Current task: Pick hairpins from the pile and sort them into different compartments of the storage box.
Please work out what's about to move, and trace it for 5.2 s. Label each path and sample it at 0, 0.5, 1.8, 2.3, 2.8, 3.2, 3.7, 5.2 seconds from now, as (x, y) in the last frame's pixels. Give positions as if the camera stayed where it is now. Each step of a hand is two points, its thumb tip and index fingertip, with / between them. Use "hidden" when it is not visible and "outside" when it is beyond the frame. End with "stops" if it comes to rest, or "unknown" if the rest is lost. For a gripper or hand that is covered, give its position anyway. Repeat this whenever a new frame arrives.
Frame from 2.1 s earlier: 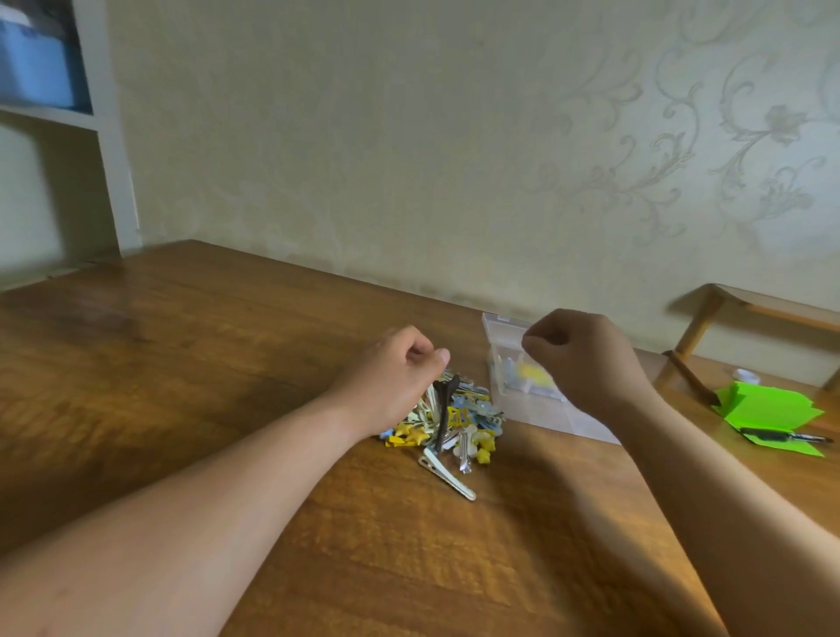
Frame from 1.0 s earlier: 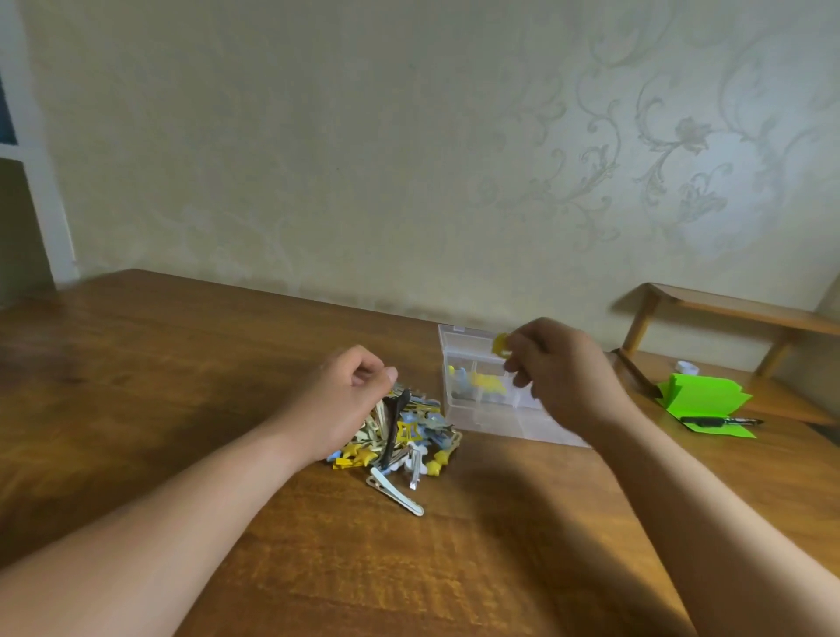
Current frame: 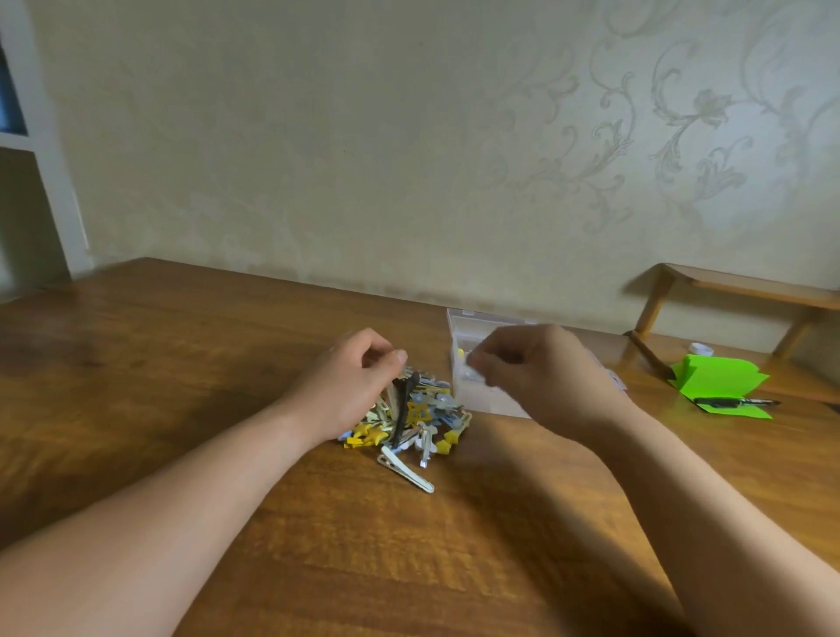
long pale alligator hair clip: (407, 470) (407, 470) (407, 470) (407, 470) (386, 446) (554, 343) hidden hidden
white and silver hair clip: (427, 445) (427, 445) (427, 445) (427, 445) (427, 445) (427, 445) (427, 445) (545, 332)
right hand: (474, 357)/(472, 372) (459, 450)/(448, 442) (533, 343)/(540, 354) (429, 406)/(432, 411) (396, 446)/(403, 447) (546, 329)/(556, 346) (542, 362)/(557, 365) (556, 341)/(546, 339)

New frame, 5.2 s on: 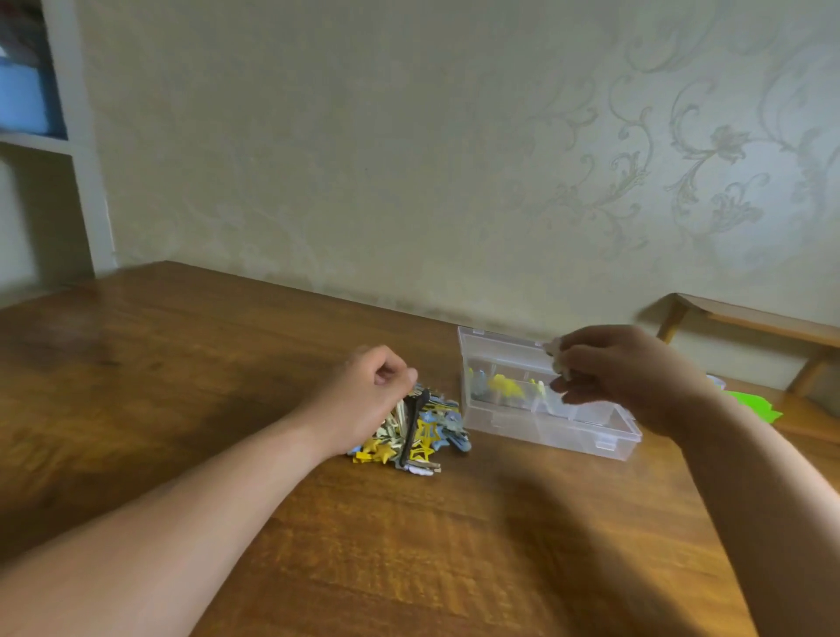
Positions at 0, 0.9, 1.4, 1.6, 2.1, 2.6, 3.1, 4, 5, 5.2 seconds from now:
small light blue hair clip: hidden hidden (452, 418) (454, 421) (467, 411) (587, 374) hidden hidden hidden hidden
right hand: (567, 367)/(557, 364) (556, 378)/(579, 382) (460, 422)/(456, 402) (452, 427)/(448, 405) (488, 409)/(477, 416) (595, 384)/(598, 389) (562, 385)/(590, 392) (459, 424)/(465, 430) (564, 386)/(581, 390) (559, 384)/(574, 389)

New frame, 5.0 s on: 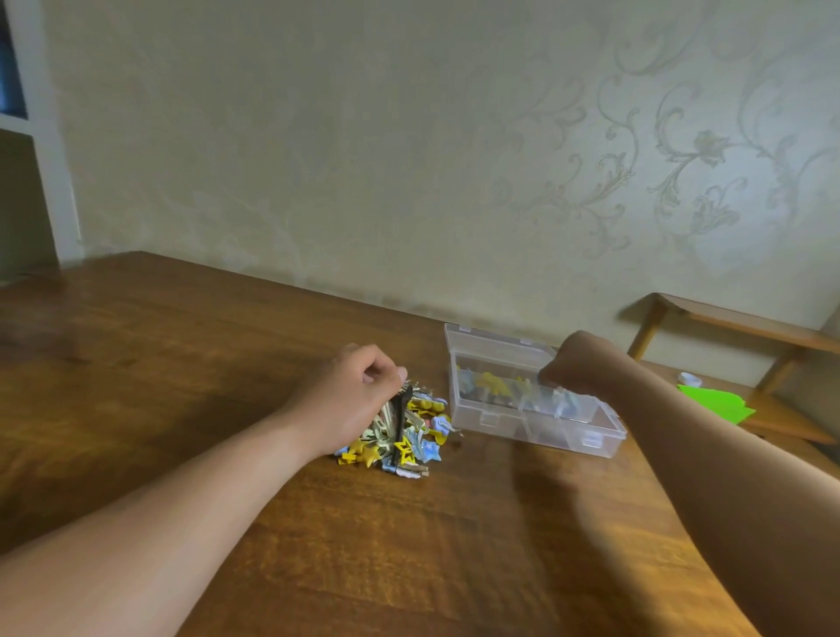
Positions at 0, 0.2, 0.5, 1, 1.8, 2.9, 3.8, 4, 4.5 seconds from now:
left hand: (401, 366)/(398, 381) (401, 368)/(398, 381) (401, 368)/(398, 380) (398, 366)/(397, 377) (400, 368)/(397, 382) (400, 369)/(399, 380) (391, 368)/(393, 377) (389, 369)/(391, 375) (382, 369)/(389, 372)
right hand: (550, 384)/(566, 388) (544, 382)/(559, 387) (545, 359)/(548, 374) (448, 424)/(433, 398) (539, 335)/(536, 339) (521, 357)/(507, 356) (441, 421)/(451, 437) (446, 422)/(446, 424) (445, 415)/(450, 432)

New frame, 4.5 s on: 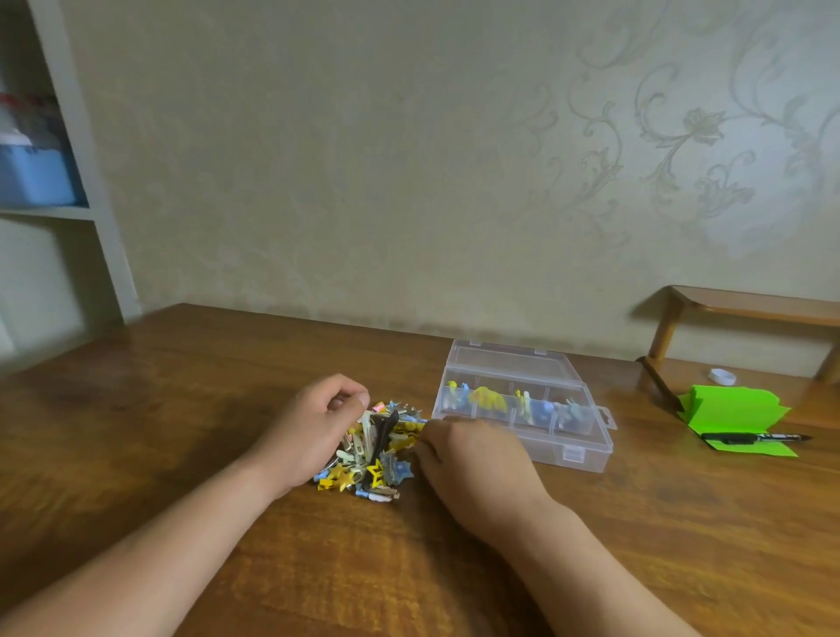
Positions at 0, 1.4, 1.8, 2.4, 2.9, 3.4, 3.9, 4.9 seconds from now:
long yellow hair clip: hidden (405, 455) (405, 455) (392, 454) (412, 455) (467, 413) (512, 379) hidden
right hand: (419, 436)/(430, 453) (493, 363)/(491, 369) (427, 442)/(424, 427) (376, 461)/(379, 440) (408, 457)/(393, 435) (421, 455)/(426, 453) (520, 381)/(542, 395) (417, 443)/(421, 438)

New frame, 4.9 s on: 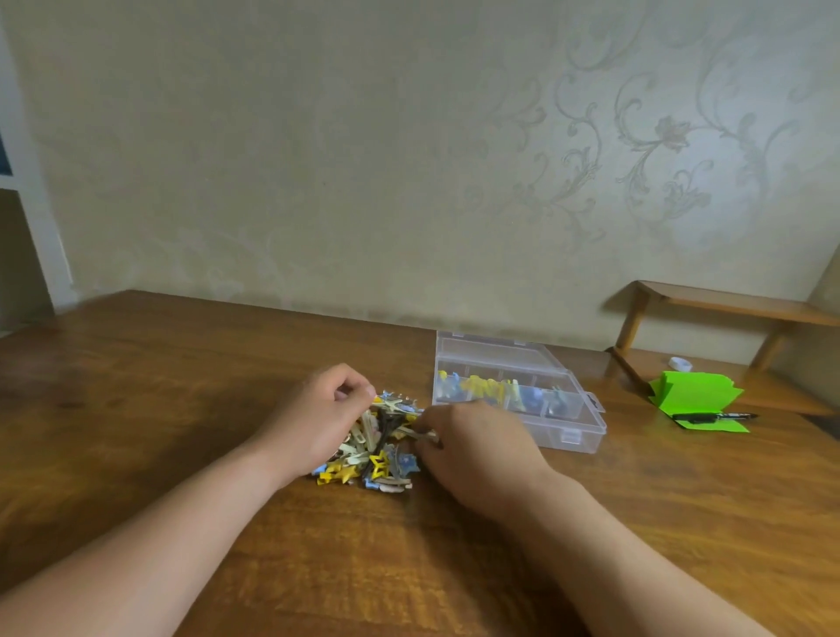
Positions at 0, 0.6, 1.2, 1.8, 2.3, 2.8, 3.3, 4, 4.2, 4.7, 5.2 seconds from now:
cream alligator hair clip: (423, 435) (473, 397) (513, 366) hidden hidden hidden hidden hidden hidden hidden hidden
blue and silver hair clip: hidden hidden hidden hidden hidden hidden (396, 463) (396, 463) (396, 463) (396, 463) (381, 478)
right hand: (421, 431)/(422, 427) (475, 379)/(469, 382) (533, 368)/(527, 370) (519, 368)/(532, 390) (453, 430)/(438, 428) (476, 395)/(480, 404) (574, 384)/(569, 391) (412, 407)/(393, 405) (411, 426)/(376, 425) (408, 466)/(383, 437) (391, 477)/(368, 453)

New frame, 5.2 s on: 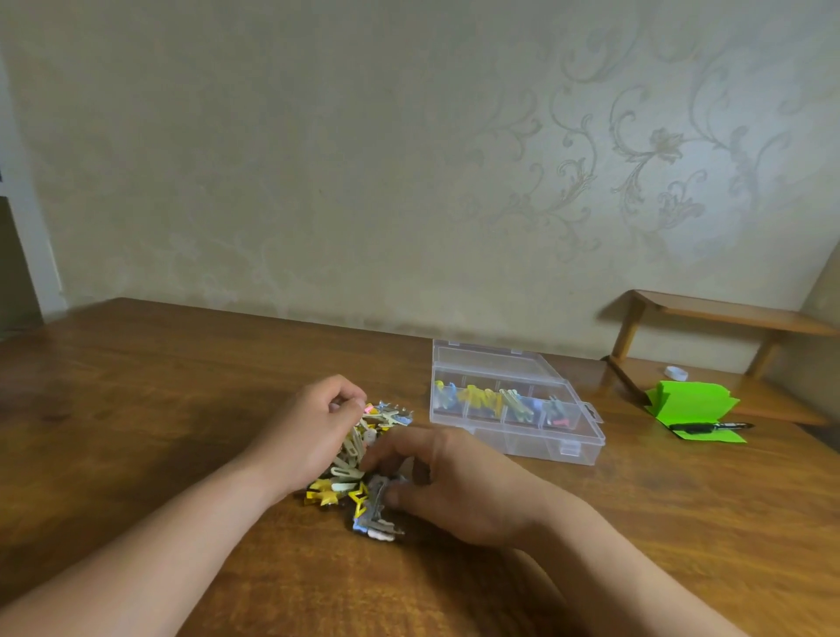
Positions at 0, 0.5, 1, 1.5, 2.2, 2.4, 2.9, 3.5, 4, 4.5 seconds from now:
blue and silver hair clip: (377, 493) (386, 484) (379, 464) (441, 395) (431, 421) (431, 421) (431, 421) (431, 421) hidden hidden
blue star hair clip: (398, 483) (398, 483) (398, 483) (398, 483) (398, 483) (398, 483) (397, 496) (456, 403) hidden hidden
right hand: (387, 492)/(364, 467) (387, 487)/(382, 476) (391, 455)/(391, 457) (461, 377)/(447, 370) (457, 380)/(451, 388) (443, 384)/(438, 390) (391, 494)/(388, 483) (458, 393)/(460, 394) (462, 388)/(455, 402) (393, 479)/(389, 472)

